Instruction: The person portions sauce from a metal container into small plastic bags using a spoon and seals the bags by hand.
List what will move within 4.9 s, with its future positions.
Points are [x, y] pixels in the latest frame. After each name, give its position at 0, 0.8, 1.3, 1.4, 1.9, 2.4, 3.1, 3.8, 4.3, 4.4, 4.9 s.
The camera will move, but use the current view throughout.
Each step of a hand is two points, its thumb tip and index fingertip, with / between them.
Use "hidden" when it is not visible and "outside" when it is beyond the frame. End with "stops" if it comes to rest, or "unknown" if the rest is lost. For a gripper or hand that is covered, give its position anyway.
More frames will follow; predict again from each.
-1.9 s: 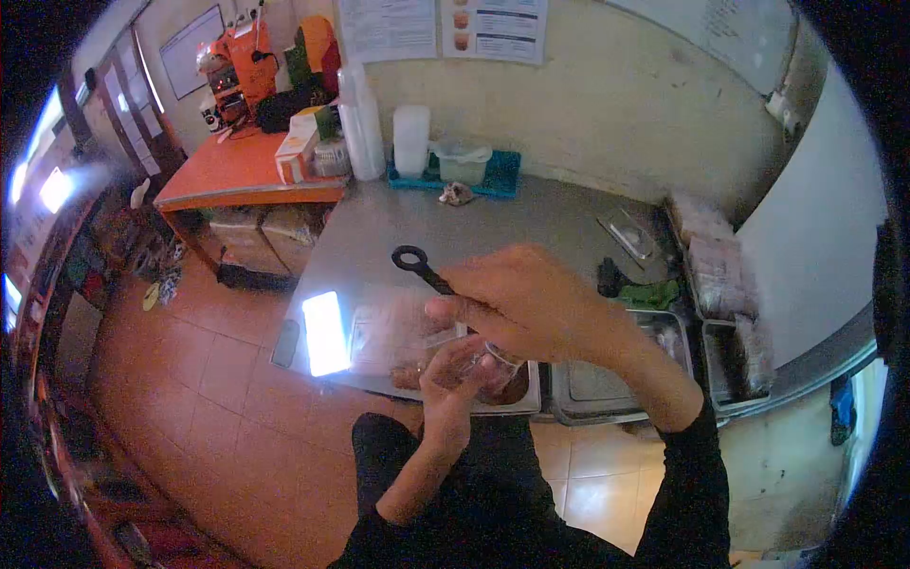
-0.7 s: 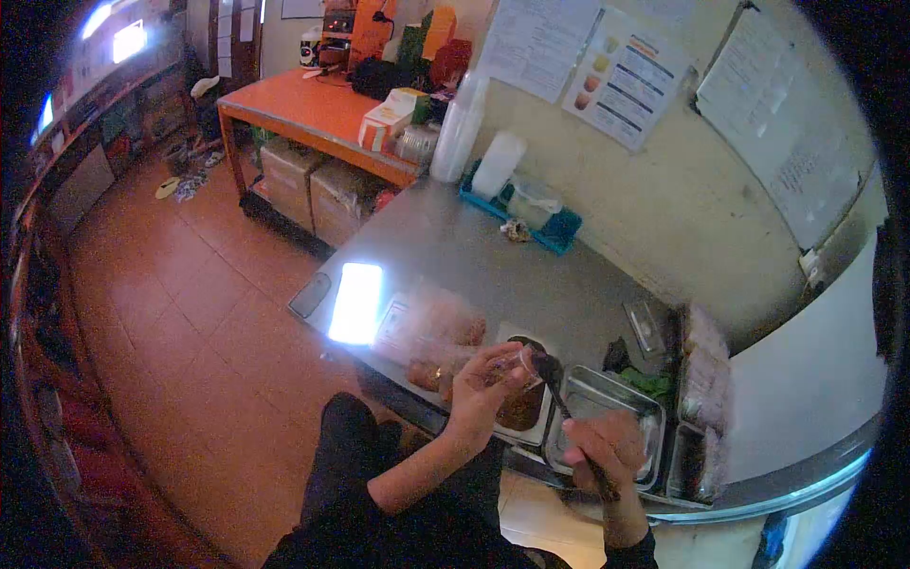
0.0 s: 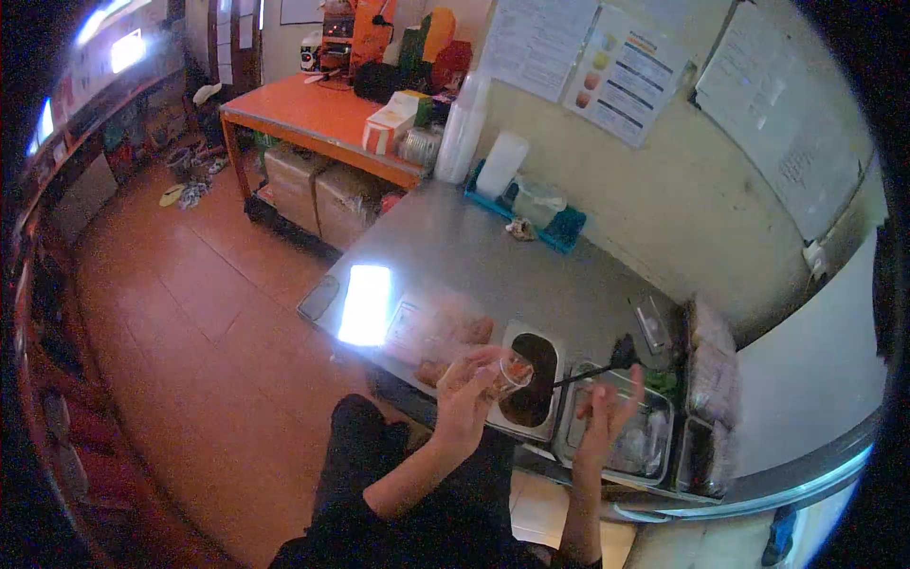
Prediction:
black long-handled spoon: [576, 377] [544, 330] stops
small clear plastic bag: [502, 374] [461, 394] [442, 413] [442, 418] [416, 417] [449, 414] [442, 407] [445, 413] [428, 409] [431, 415] [459, 311]
left hand: [492, 368]/[499, 352] [442, 391]/[432, 379] [428, 413]/[434, 409] [433, 413]/[430, 409] [404, 392]/[400, 394] [436, 409]/[441, 407] [439, 420]/[438, 416] [439, 407]/[439, 408] [409, 389]/[406, 391] [426, 405]/[422, 402] [474, 315]/[464, 310]
right hand: [607, 385]/[598, 377] [487, 401]/[486, 395] [451, 411]/[462, 410] [458, 412]/[468, 414] [438, 421]/[438, 407] [472, 404]/[473, 408] [463, 403]/[469, 403] [449, 415]/[458, 414] [455, 413]/[461, 414] [457, 412]/[463, 412] [573, 417]/[577, 418]

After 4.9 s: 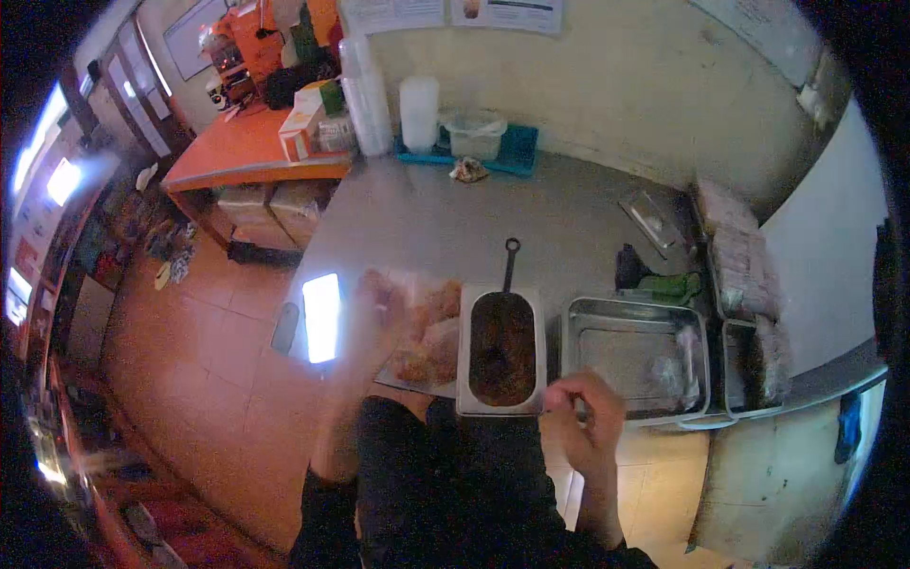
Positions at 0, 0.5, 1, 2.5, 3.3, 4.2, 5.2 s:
black long-handled spoon: [506, 284] [506, 284] [506, 284] [506, 284] [529, 340] [526, 389] [551, 358]
small clear plastic bag: [391, 302] [426, 288] [442, 291] hidden hidden hidden hidden
small clear plastic bag: hidden hidden [669, 375] [458, 428] [442, 414] [441, 426] [445, 426]
left hand: [407, 301]/[395, 300] [420, 280]/[414, 270] [401, 306]/[394, 326] [479, 444]/[474, 405] [436, 428]/[436, 391] [442, 439]/[439, 408] [444, 437]/[438, 406]
right hand: [547, 395]/[553, 394] [685, 383]/[681, 379] [673, 377]/[669, 364] [500, 388]/[504, 378] [523, 355]/[527, 343] [517, 396]/[512, 386] [584, 336]/[565, 348]

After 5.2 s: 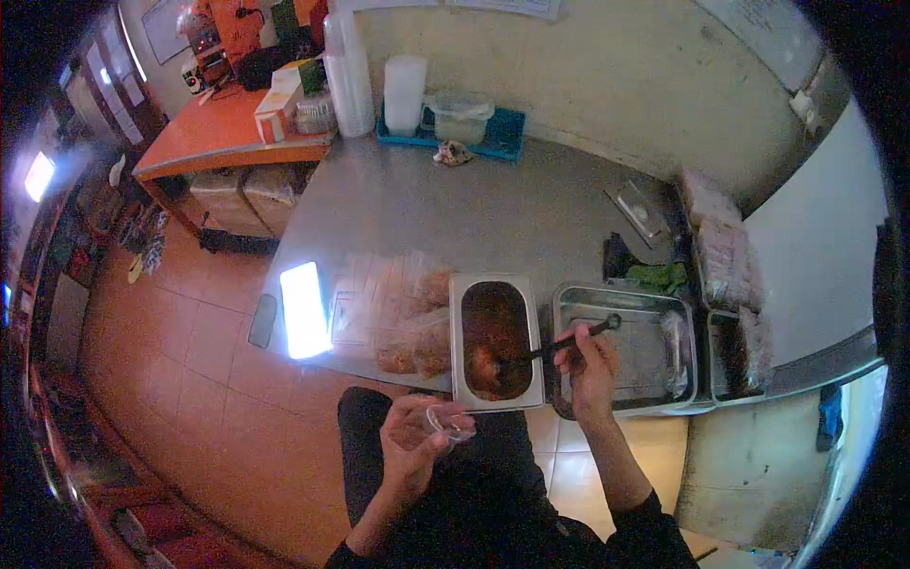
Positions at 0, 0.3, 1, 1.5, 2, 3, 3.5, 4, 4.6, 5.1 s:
black long-handled spoon: [546, 350] [559, 352] [558, 354] [556, 355] [578, 330] [564, 366] [563, 358] [604, 297] [489, 277] [489, 277]
small clear plastic bag: [444, 425] [427, 403] [414, 396] [413, 371] [460, 344] [483, 352] [464, 343] [462, 337] [471, 354] [478, 373]
left hand: [445, 437]/[434, 404] [425, 413]/[416, 380] [414, 400]/[405, 371] [415, 367]/[407, 344] [459, 345]/[455, 319] [485, 356]/[472, 324] [468, 349]/[453, 313] [461, 346]/[449, 315] [454, 354]/[455, 335] [454, 380]/[439, 376]
right hand: [581, 327]/[562, 339] [594, 343]/[575, 351] [604, 341]/[588, 347] [597, 344]/[584, 350] [635, 327]/[616, 328] [562, 398]/[565, 369] [579, 394]/[570, 359] [672, 274]/[640, 284] [515, 379]/[509, 370] [516, 368]/[505, 371]

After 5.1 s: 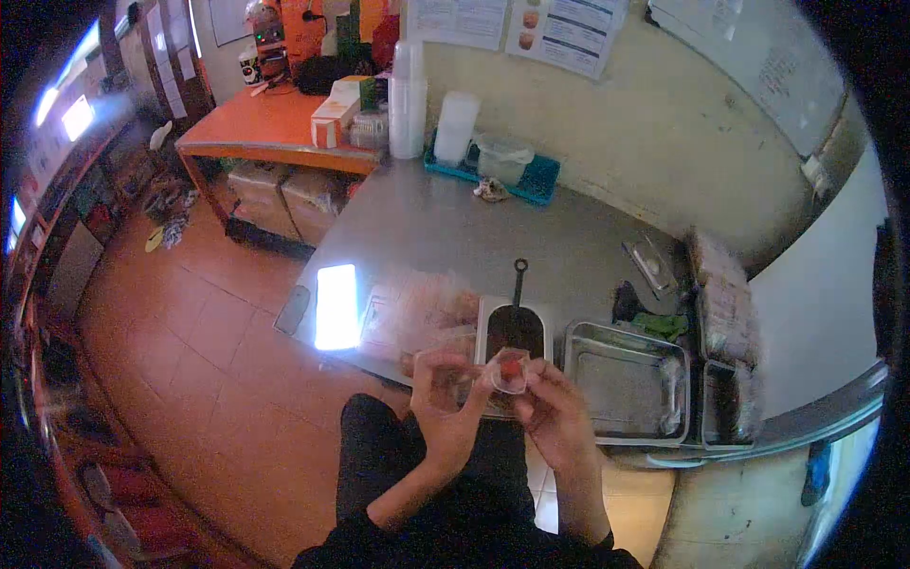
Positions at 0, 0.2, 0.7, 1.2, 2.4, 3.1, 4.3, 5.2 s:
small clear plastic bag: [505, 373] [498, 375] [491, 386] [460, 386] [454, 425] [418, 439] [454, 298] hidden
left hand: [484, 376]/[472, 370] [487, 385]/[482, 379] [471, 378]/[470, 375] [431, 364]/[429, 366] [441, 411]/[438, 410] [402, 435]/[402, 437] [445, 273]/[438, 272] [421, 298]/[419, 286]
right hand: [537, 373]/[527, 375] [521, 378]/[519, 371] [503, 383]/[515, 380] [483, 395]/[484, 380] [470, 421]/[477, 417] [444, 443]/[453, 433] [636, 375]/[632, 370] [675, 360]/[681, 349]

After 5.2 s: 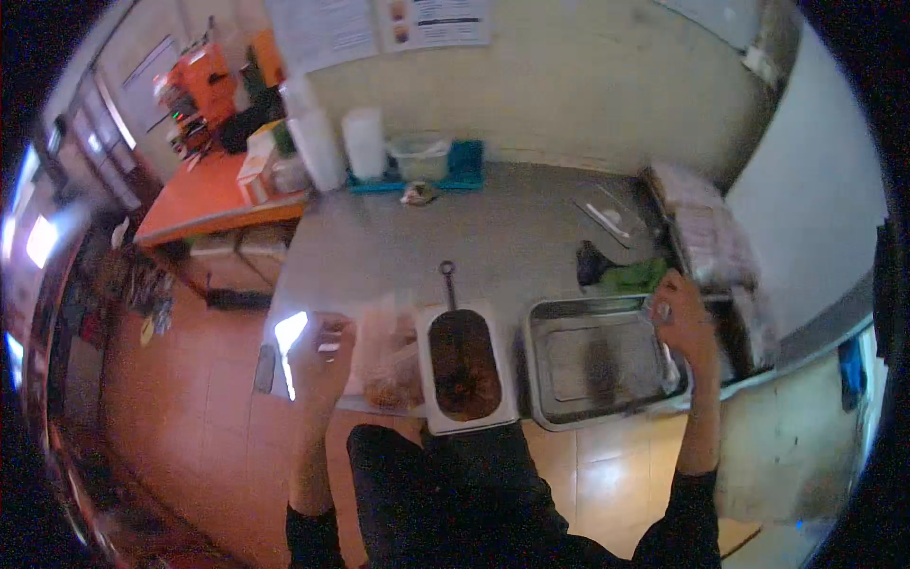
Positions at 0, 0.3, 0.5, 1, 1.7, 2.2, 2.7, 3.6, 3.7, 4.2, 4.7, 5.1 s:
black long-handled spoon: [452, 306] [452, 306] [452, 306] [452, 306] [492, 368] [481, 405] [486, 400] [516, 367] [517, 365] [523, 364] [526, 364] [526, 355]
small clear plastic bag: [661, 313] [508, 406] [447, 436] [402, 428] [398, 426] [411, 438] [419, 440] [408, 435] [401, 430] [373, 405] [372, 397] [389, 374]
left hand: [349, 334]/[344, 323] [471, 439]/[466, 383] [459, 454]/[451, 395] [426, 443]/[413, 400] [387, 429]/[392, 401] [401, 443]/[408, 416] [405, 441]/[407, 417] [401, 440]/[399, 416] [395, 430]/[396, 412] [361, 401]/[363, 384] [361, 395]/[363, 376] [392, 373]/[388, 353]
right hand: [654, 314]/[657, 299] [537, 414]/[538, 400] [481, 462]/[467, 434] [459, 348]/[455, 331] [482, 377]/[487, 372] [472, 411]/[472, 404] [475, 411]/[475, 403] [543, 341]/[529, 358] [549, 340]/[535, 355] [561, 342]/[544, 352] [564, 346]/[551, 354] [563, 337]/[552, 344]

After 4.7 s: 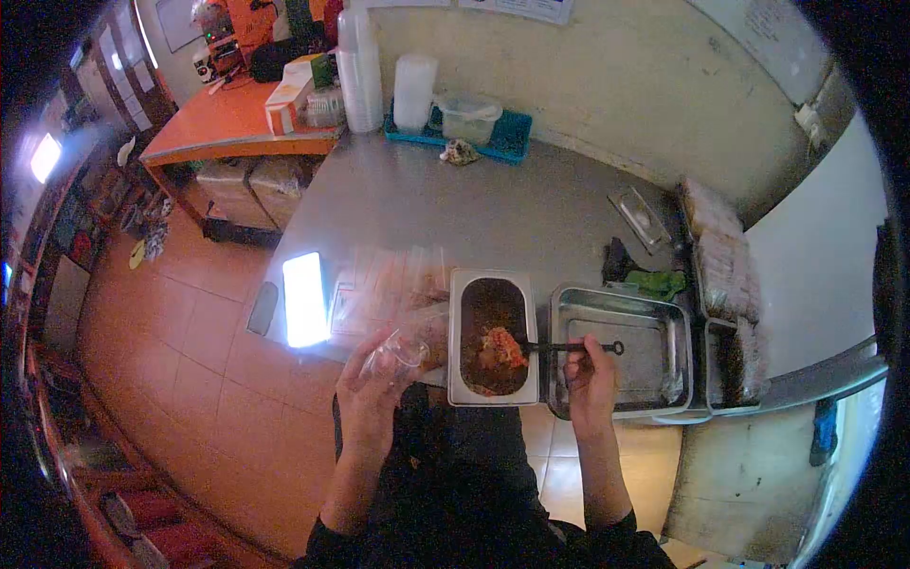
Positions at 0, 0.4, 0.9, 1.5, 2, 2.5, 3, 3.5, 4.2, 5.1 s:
black long-handled spoon: [555, 347] [556, 338] [577, 315] [531, 263] [518, 262] [523, 288] [544, 305] [583, 267] [537, 315] [531, 315]
small clear plastic bag: [397, 357] [419, 335] [474, 325] [486, 335] [480, 334] [477, 332] [468, 328] [463, 329] [447, 331] [453, 339]
left hand: [387, 354]/[387, 333] [425, 334]/[420, 312] [474, 316]/[479, 297] [482, 332]/[478, 306] [465, 333]/[470, 309] [458, 332]/[467, 302] [455, 328]/[465, 294] [450, 323]/[459, 293] [420, 319]/[438, 299] [434, 333]/[442, 317]
right hand: [594, 337]/[580, 342] [595, 327]/[582, 332] [622, 297]/[604, 304] [511, 268]/[527, 277] [488, 275]/[515, 276] [485, 312]/[499, 304] [531, 316]/[542, 303] [634, 221]/[605, 244] [566, 287]/[548, 298] [522, 367]/[519, 353]

